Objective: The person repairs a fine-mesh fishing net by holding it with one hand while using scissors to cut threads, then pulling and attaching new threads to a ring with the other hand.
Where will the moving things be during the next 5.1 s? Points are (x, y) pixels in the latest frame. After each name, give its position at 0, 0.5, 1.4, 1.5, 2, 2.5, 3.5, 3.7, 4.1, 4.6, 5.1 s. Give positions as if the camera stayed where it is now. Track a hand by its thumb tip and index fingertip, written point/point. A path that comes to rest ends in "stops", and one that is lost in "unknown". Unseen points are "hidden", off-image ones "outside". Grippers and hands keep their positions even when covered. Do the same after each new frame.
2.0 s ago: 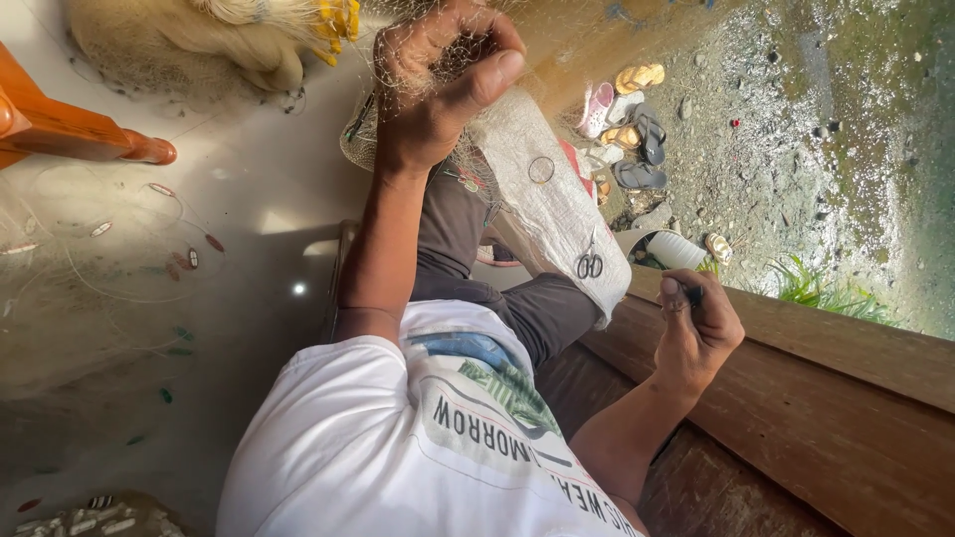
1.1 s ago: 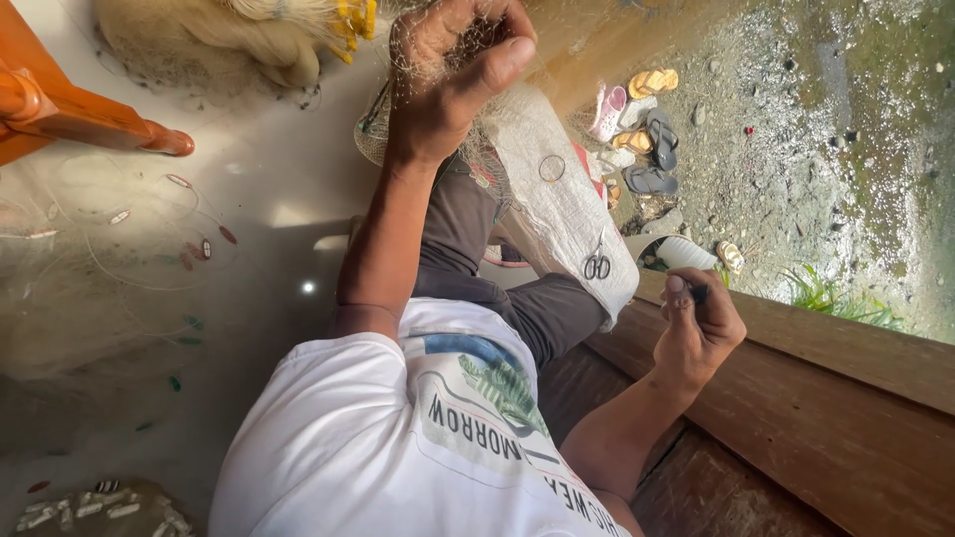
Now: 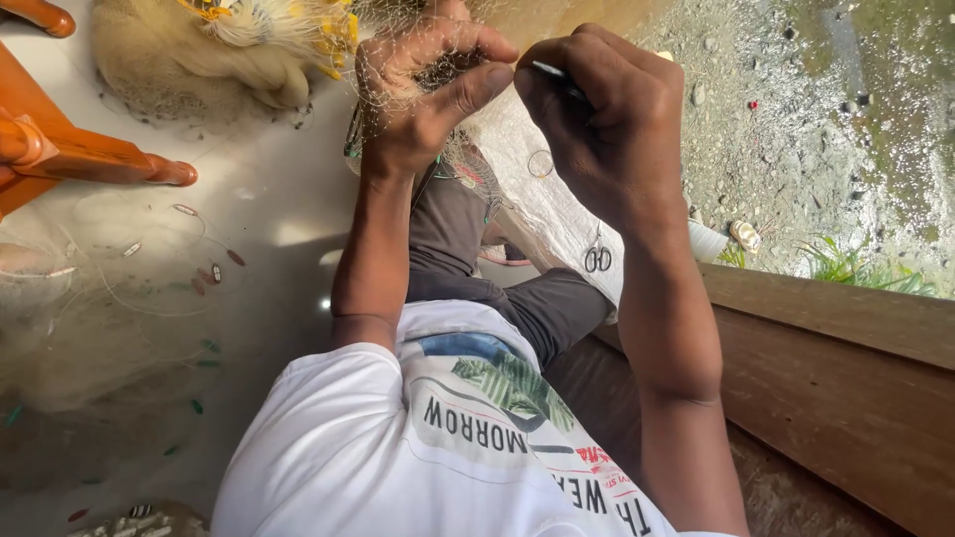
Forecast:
fine-mesh fishing net: (430, 72) (429, 76) (408, 72) (408, 74) (408, 76) (410, 76) (415, 79) (420, 81) (420, 81) (423, 74) (430, 65)
small black netting needle: (555, 78) (524, 85) (638, 224) (645, 238) (658, 283) (663, 292) (512, 63) (516, 66) (482, 88) (499, 166) (557, 133)
left hand: (511, 74)/(507, 59) (522, 80)/(514, 61) (473, 60)/(482, 48) (474, 63)/(481, 47) (476, 59)/(479, 40) (476, 59)/(482, 46) (481, 75)/(488, 63) (489, 79)/(493, 66) (496, 80)/(490, 61) (487, 75)/(496, 57) (492, 62)/(505, 49)
right hand: (519, 73)/(523, 77) (527, 71)/(534, 85) (593, 217)/(595, 210) (605, 231)/(609, 222) (630, 274)/(631, 264) (637, 284)/(636, 276) (505, 85)/(510, 49) (518, 86)/(540, 53) (465, 94)/(472, 72) (500, 177)/(551, 129) (549, 140)/(584, 94)

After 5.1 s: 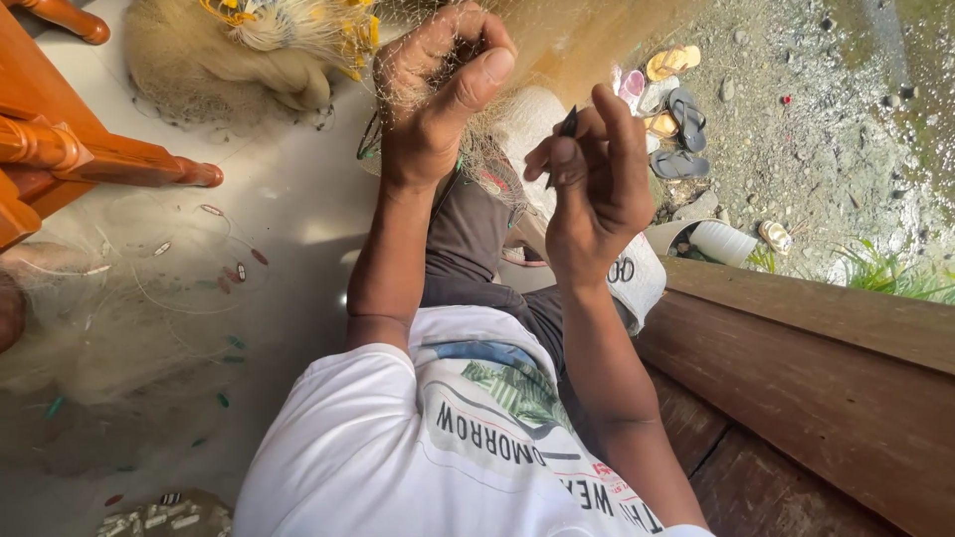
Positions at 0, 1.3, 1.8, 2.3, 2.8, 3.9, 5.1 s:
fine-mesh fishing net: (433, 75) (431, 82) (435, 89) (442, 87) (444, 96) (435, 82) (470, 56)
small black netting needle: (564, 137) hidden (619, 341) (636, 415) (722, 412) (851, 312) hidden
left hand: (495, 69)/(508, 55) (497, 69)/(504, 60) (504, 80)/(508, 76) (507, 80)/(515, 69) (511, 95)/(515, 80) (501, 95)/(505, 77) (522, 77)/(519, 54)
right hand: (556, 145)/(591, 98) (728, 332)/(757, 302) (587, 322)/(591, 310) (606, 398)/(598, 389) (695, 409)/(683, 408) (818, 316)/(814, 317) (366, 432)/(328, 416)

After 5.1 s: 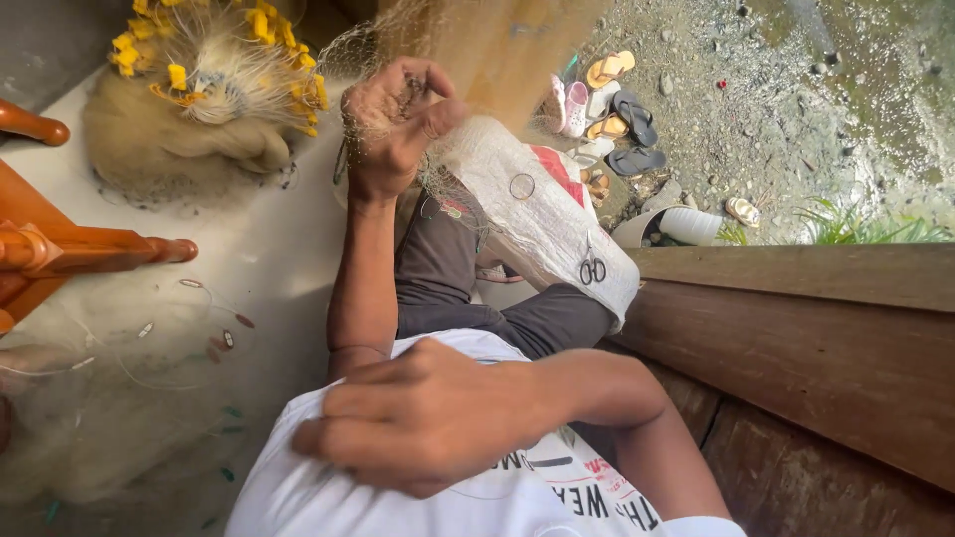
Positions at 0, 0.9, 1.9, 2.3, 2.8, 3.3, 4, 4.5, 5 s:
fine-mesh fishing net: (406, 95) (375, 90) (375, 71) (372, 69) (366, 58) (347, 59) (354, 71) (333, 85) (337, 96)
small black netting needle: hidden (715, 354) (788, 346) (828, 341) (444, 75) (465, 116) (463, 92) (462, 144) (435, 108)
left hand: (456, 107)/(450, 87) (413, 110)/(426, 95) (414, 110)/(412, 91) (399, 101)/(402, 76) (394, 78)/(393, 57) (365, 75)/(383, 58) (373, 76)/(391, 81) (375, 109)/(376, 77) (375, 91)/(392, 88)
right hand: (347, 449)/(306, 438) (691, 360)/(674, 355) (663, 416)/(646, 411) (776, 347)/(767, 357) (430, 89)/(430, 89) (454, 117)/(452, 113) (423, 110)/(420, 108) (413, 150)/(413, 143) (391, 116)/(397, 124)

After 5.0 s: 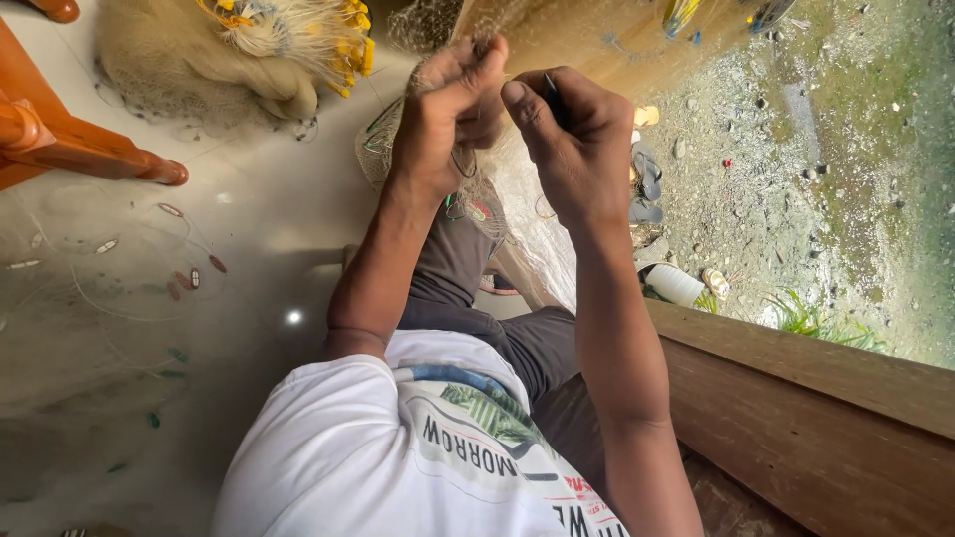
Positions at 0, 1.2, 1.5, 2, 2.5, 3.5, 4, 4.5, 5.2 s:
fine-mesh fishing net: (451, 54) (485, 80) (518, 86) (537, 93) (516, 100) (501, 105) (500, 108) (493, 102) (490, 102)
small black netting needle: (554, 95) (612, 85) (642, 115) (686, 129) (667, 136) (653, 162) (770, 220) (887, 251) hidden
left hand: (492, 61)/(507, 62) (539, 91)/(542, 73) (562, 101)/(564, 91) (595, 104)/(623, 104) (587, 104)/(594, 102) (567, 111)/(579, 105) (568, 121)/(580, 114) (556, 114)/(568, 112) (551, 111)/(568, 107)
right hand: (509, 91)/(505, 101) (573, 76)/(561, 66) (606, 98)/(594, 94) (646, 113)/(637, 117) (624, 118)/(618, 124) (612, 150)/(605, 148) (743, 209)/(729, 212) (857, 235)/(848, 234) (891, 271)/(874, 314)

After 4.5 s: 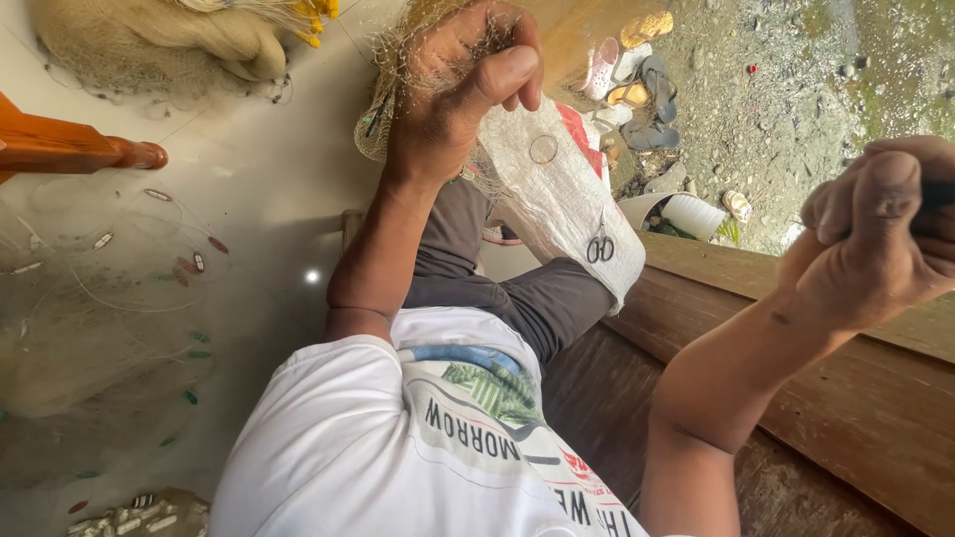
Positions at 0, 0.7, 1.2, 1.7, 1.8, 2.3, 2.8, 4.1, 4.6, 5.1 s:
fine-mesh fishing net: (445, 60) (441, 60) (438, 60) (434, 69) (424, 68) (404, 74) (432, 66) (428, 60) (434, 61) (432, 69)
small black netting needle: (937, 194) hidden hidden (834, 200) (751, 178) (531, 52) (540, 34) hidden (734, 270) (614, 314)
left hand: (521, 67)/(538, 62) (514, 64)/(537, 56) (514, 65)/(534, 56) (514, 72)/(525, 50) (510, 72)/(517, 44) (493, 75)/(497, 47) (516, 75)/(520, 55) (502, 64)/(511, 48) (507, 61)/(514, 44) (510, 71)/(521, 51)
right hand: (899, 177)/(889, 176) (939, 210)/(915, 262) (951, 217)/(918, 261) (831, 211)/(851, 142) (748, 151)/(741, 121) (523, 77)/(534, 44) (547, 55)/outside (604, 159)/(608, 126) (740, 375)/(760, 336) (587, 301)/(585, 287)

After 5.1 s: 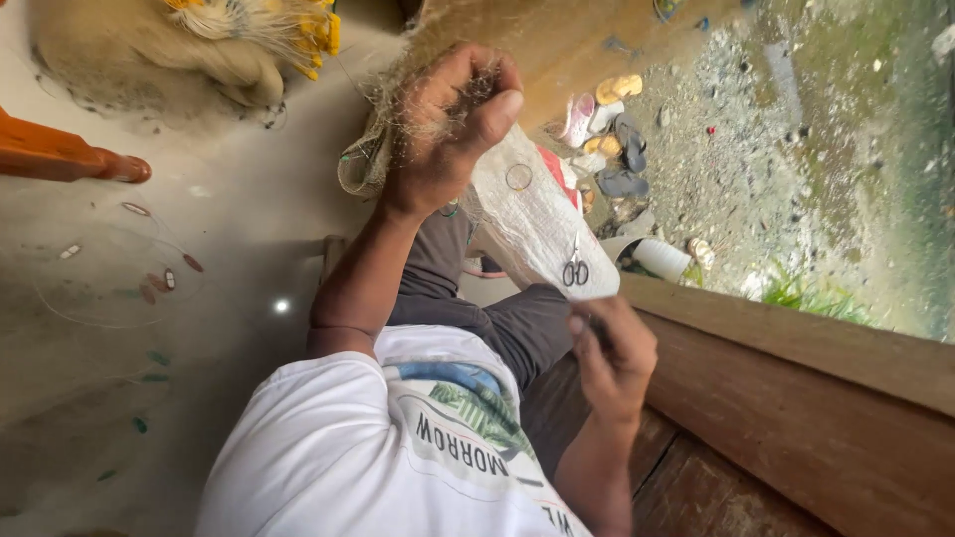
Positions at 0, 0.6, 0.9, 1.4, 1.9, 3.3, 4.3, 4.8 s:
fine-mesh fishing net: (442, 101) (427, 99) (422, 98) (441, 65) (442, 59) (433, 47) (424, 4) (407, 17)
small black netting needle: (600, 331) (772, 381) (761, 408) (780, 343) (797, 283) hidden hidden (507, 69)
left hand: (510, 106)/(521, 89) (493, 100)/(504, 82) (487, 103)/(495, 85) (506, 81)/(513, 68) (501, 80)/(513, 59) (495, 92)/(497, 77) (441, 67)/(448, 55) (448, 68)/(462, 53)
right hand: (575, 319)/(573, 306) (743, 385)/(738, 377) (731, 410)/(723, 413) (770, 315)/(767, 320) (775, 289)/(778, 282) outside unknown

